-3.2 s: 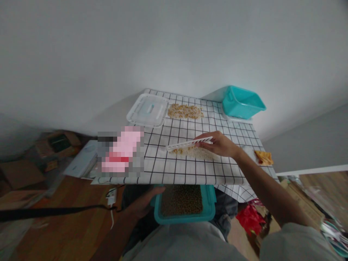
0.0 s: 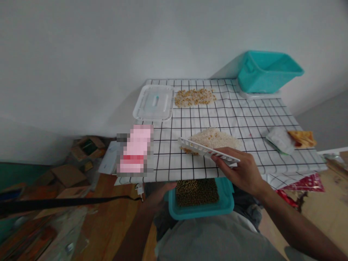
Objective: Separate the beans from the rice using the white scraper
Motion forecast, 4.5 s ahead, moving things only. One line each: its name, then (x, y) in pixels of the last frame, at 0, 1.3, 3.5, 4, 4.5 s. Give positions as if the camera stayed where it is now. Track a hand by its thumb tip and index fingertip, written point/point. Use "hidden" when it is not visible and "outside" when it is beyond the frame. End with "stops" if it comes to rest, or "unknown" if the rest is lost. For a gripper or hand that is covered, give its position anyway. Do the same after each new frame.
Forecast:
white slotted scraper: (208, 152) (202, 171) (233, 182) (219, 166) (198, 168)
right hand: (218, 160)/(211, 154) (218, 179)/(205, 168) (245, 190)/(234, 180) (228, 175)/(221, 167) (214, 175)/(205, 168)

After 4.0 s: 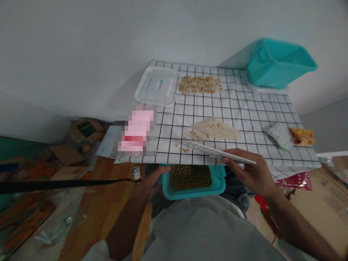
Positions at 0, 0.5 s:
white slotted scraper: (219, 153) (197, 153)
right hand: (226, 162)/(220, 154) (213, 160)/(204, 153)

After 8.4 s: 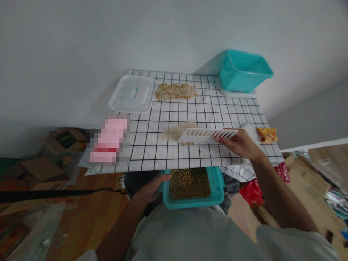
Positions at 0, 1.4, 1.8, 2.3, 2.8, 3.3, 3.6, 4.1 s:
white slotted scraper: (207, 136) (207, 144) (206, 147) (206, 154) (215, 154) (199, 136) (201, 120) (197, 122)
right hand: (218, 141)/(213, 136) (217, 150)/(212, 145) (216, 152)/(210, 148) (217, 158)/(210, 152) (226, 159)/(220, 153) (210, 142)/(204, 137) (214, 124)/(208, 121) (209, 123)/(204, 120)

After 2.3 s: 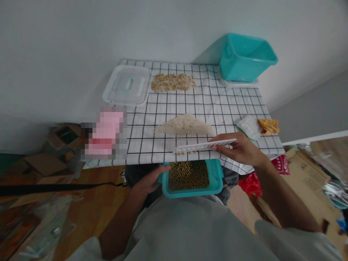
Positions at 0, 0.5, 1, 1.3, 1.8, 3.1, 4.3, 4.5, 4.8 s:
white slotted scraper: (204, 146) (213, 146) (196, 127) (199, 111) (194, 113) (205, 125) (205, 134) (206, 136) (206, 142)
right hand: (215, 150)/(208, 144) (224, 151)/(218, 145) (207, 134)/(201, 129) (211, 115)/(206, 111) (207, 114)/(201, 111) (217, 129)/(211, 125) (217, 139)/(211, 134) (218, 142)/(212, 136) (217, 147)/(211, 141)

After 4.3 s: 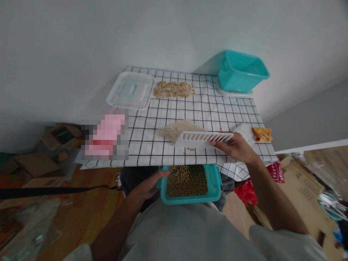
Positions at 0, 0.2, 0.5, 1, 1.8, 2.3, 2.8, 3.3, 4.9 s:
white slotted scraper: (203, 139) (203, 141) (203, 147) (205, 150) (204, 118) (199, 121) (202, 130) (199, 135) (196, 139)
right hand: (214, 145)/(208, 139) (215, 147)/(209, 141) (214, 152)/(208, 147) (216, 157)/(210, 153) (214, 122)/(209, 118) (211, 122)/(206, 118) (213, 132)/(208, 129) (209, 139)/(205, 135) (208, 144)/(203, 140)

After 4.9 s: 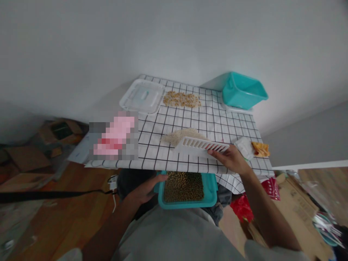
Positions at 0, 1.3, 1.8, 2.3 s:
white slotted scraper: (201, 147) (201, 125) (245, 151) (273, 131)
teal container with beans: hidden (185, 195) (212, 169) (245, 138)
right hand: (212, 153)/(207, 149) (214, 131)/(209, 130) (264, 158)/(254, 148) (299, 134)/(283, 127)

